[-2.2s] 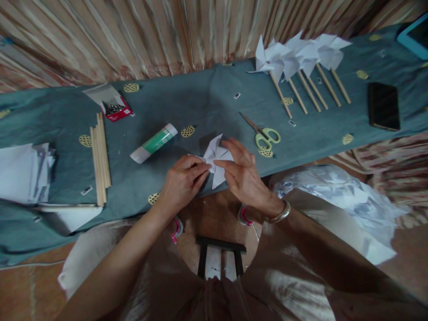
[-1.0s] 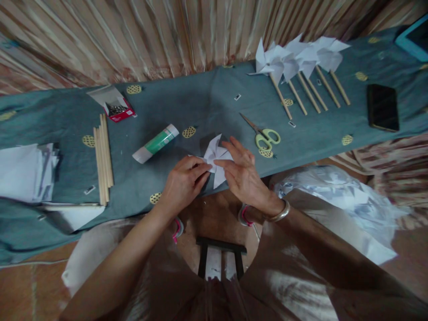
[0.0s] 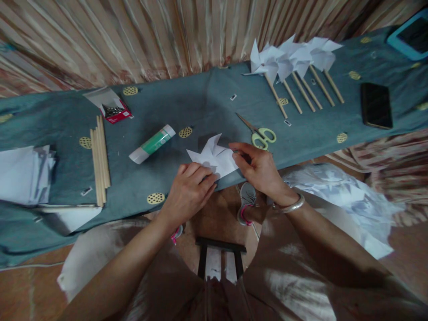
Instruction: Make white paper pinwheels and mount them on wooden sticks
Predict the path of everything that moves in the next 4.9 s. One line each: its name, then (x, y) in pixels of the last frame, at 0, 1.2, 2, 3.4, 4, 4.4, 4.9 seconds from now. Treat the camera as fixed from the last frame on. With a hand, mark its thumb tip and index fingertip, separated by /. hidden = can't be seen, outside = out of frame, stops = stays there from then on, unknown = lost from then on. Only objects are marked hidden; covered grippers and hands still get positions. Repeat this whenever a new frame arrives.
right hand: (235, 155)/(227, 147) (237, 161)/(231, 153) (227, 176)/(224, 172) (220, 166)/(222, 169) (221, 167)/(221, 169) (221, 168)/(216, 166) (221, 169)/(214, 170)

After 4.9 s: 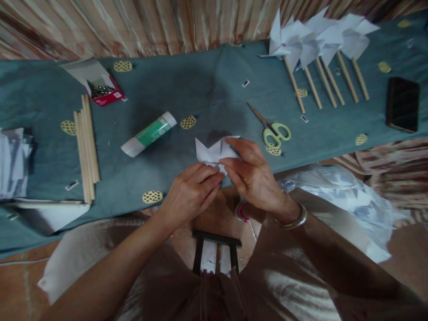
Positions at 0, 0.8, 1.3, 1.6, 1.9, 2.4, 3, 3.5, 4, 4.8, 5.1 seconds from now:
left hand: (220, 185)/(225, 179) (208, 161)/(209, 159) (207, 160)/(208, 161) (208, 161)/(207, 162) (208, 160)/(207, 162) (208, 160)/(207, 162) (209, 160)/(207, 162) (209, 160)/(207, 162) (216, 167)/(218, 167) stops
right hand: (228, 168)/(219, 169) (226, 167)/(218, 166) (227, 166)/(224, 165) (227, 166)/(224, 166) (228, 166)/(223, 165) (229, 166)/(220, 162) (228, 167)/(219, 162) (226, 166)/(218, 166) (229, 166)/(217, 163) stops

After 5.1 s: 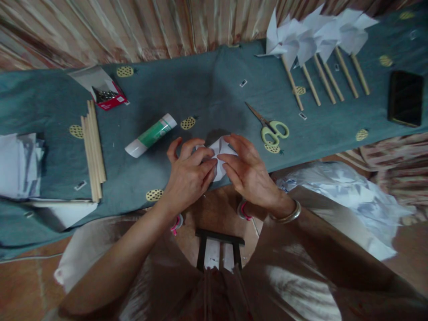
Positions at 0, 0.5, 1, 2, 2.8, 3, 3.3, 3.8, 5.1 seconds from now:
right hand: (226, 165)/(213, 161) (227, 166)/(224, 165) (224, 162)/(214, 160) (222, 161)/(220, 163) (224, 171)/(224, 166) (229, 173)/(229, 171) (231, 168)/(229, 168) (225, 164)/(225, 167) (222, 163)/(223, 166)

